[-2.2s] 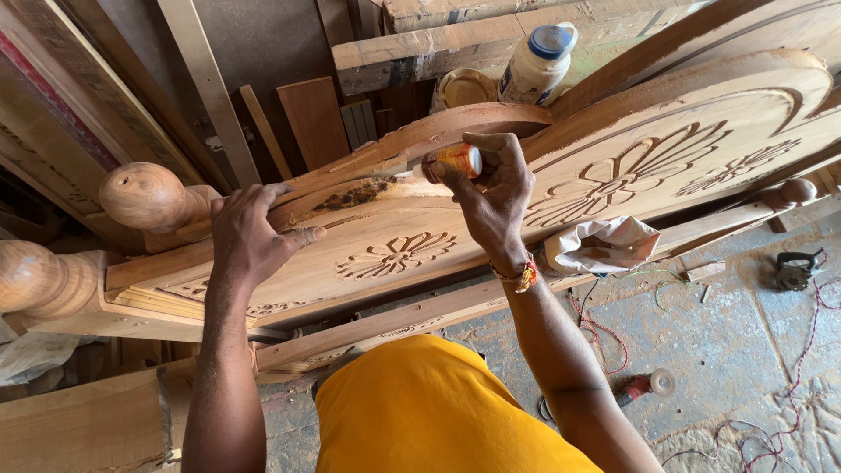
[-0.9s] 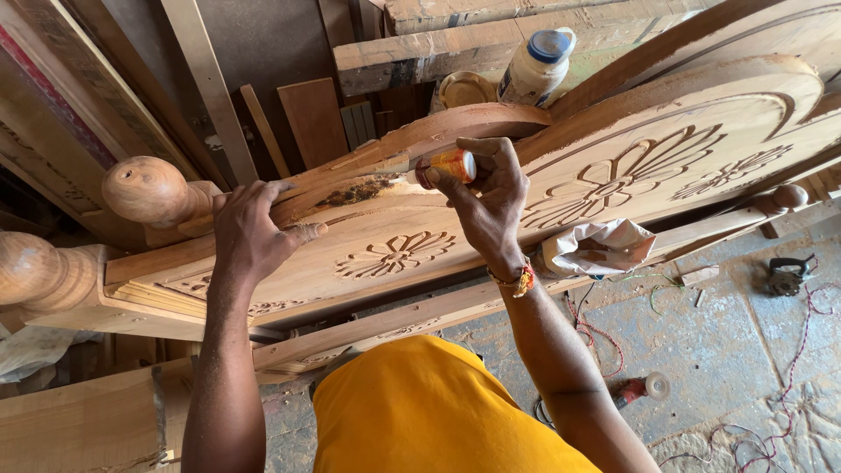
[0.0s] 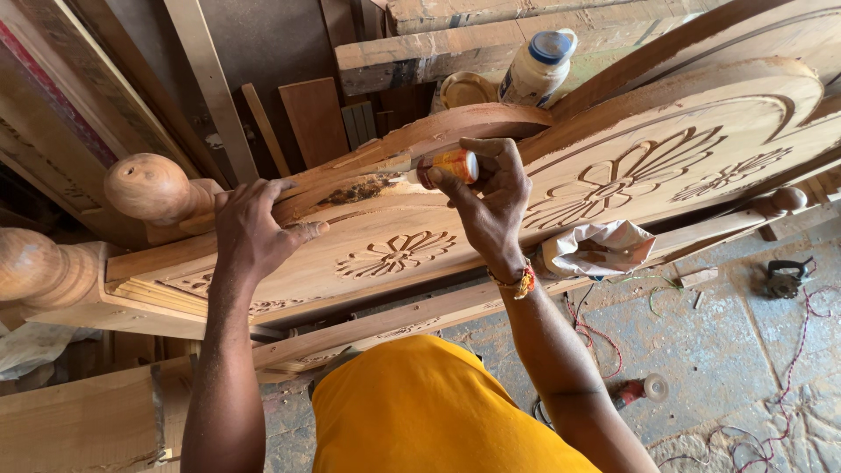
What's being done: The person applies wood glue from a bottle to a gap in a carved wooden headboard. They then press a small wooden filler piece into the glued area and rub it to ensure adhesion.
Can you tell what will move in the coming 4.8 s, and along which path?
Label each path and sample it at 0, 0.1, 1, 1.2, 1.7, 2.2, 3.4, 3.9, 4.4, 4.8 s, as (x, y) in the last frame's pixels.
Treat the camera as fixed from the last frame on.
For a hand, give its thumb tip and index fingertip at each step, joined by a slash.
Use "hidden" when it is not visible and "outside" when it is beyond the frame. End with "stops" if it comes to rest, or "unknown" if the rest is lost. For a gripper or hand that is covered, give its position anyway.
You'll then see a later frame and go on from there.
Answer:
small orange glue bottle: (445, 168) (438, 171) (406, 178) (406, 177) (406, 177) (380, 178) (501, 237) (506, 256) (511, 278) (486, 202)
flat light wooden strip: (317, 181) (316, 182) (307, 189) (306, 188) (306, 187) (304, 186) (307, 183) (275, 174) (217, 185) (165, 257)
left hand: (328, 232)/(288, 186) (328, 232)/(289, 187) (333, 229)/(293, 188) (334, 227)/(294, 188) (333, 229)/(296, 187) (334, 227)/(296, 187) (334, 237)/(294, 172) (301, 203)/(260, 172) (214, 220)/(168, 209) (148, 292)/(123, 292)
right hand: (435, 174)/(463, 145) (428, 177)/(454, 147) (397, 183)/(420, 152) (399, 180)/(422, 150) (399, 179)/(424, 147) (369, 182)/(393, 152) (520, 224)/(511, 214) (519, 246)/(507, 223) (517, 274)/(512, 255) (496, 212)/(492, 192)

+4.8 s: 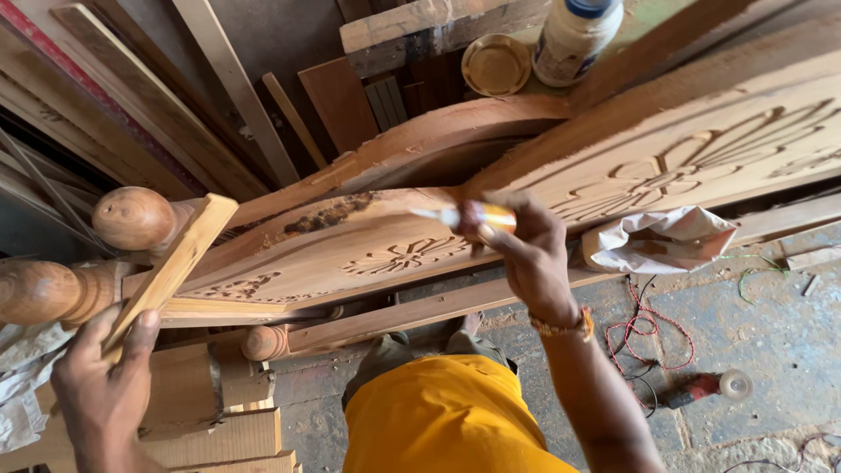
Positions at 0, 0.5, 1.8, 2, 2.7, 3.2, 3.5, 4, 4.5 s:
small orange glue bottle: (478, 218) (433, 188) (433, 182) (434, 181) (478, 190) (520, 280) (513, 300) (499, 309) (492, 304)
flat light wooden strip: (167, 277) (137, 290) (141, 290) (143, 288) (147, 293) (188, 302) (198, 349) (199, 469) outside
left hand: (149, 314)/(134, 311) (123, 330)/(108, 328) (131, 336)/(116, 330) (133, 333)/(112, 330) (135, 331)/(120, 330) (180, 333)/(164, 332) (191, 390)/(176, 381) outside outside
right hand: (489, 231)/(488, 204) (422, 199)/(425, 170) (411, 198)/(416, 168) (412, 196)/(419, 166) (474, 205)/(490, 181) (511, 283)/(528, 251) (500, 303)/(510, 275) (486, 298)/(496, 288) (474, 293)/(492, 288)

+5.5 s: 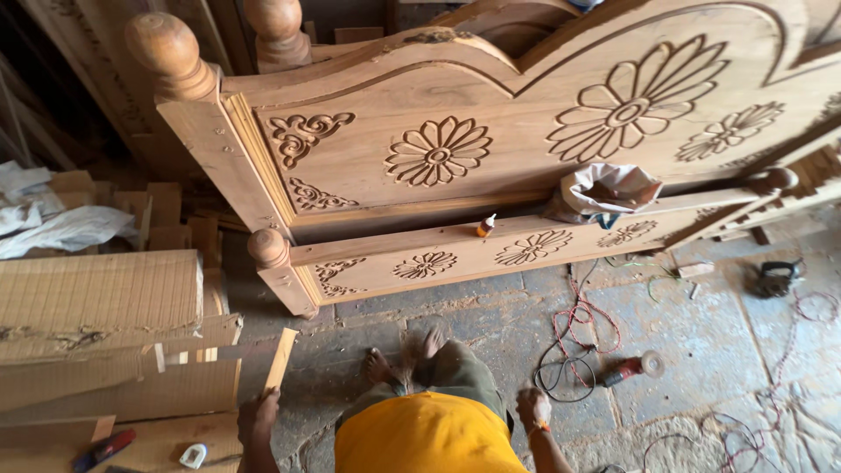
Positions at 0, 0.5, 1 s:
left hand: (296, 351)/(291, 384) (317, 363)/(304, 391) unknown
right hand: (506, 357)/(503, 366) (491, 355)/(489, 367) outside

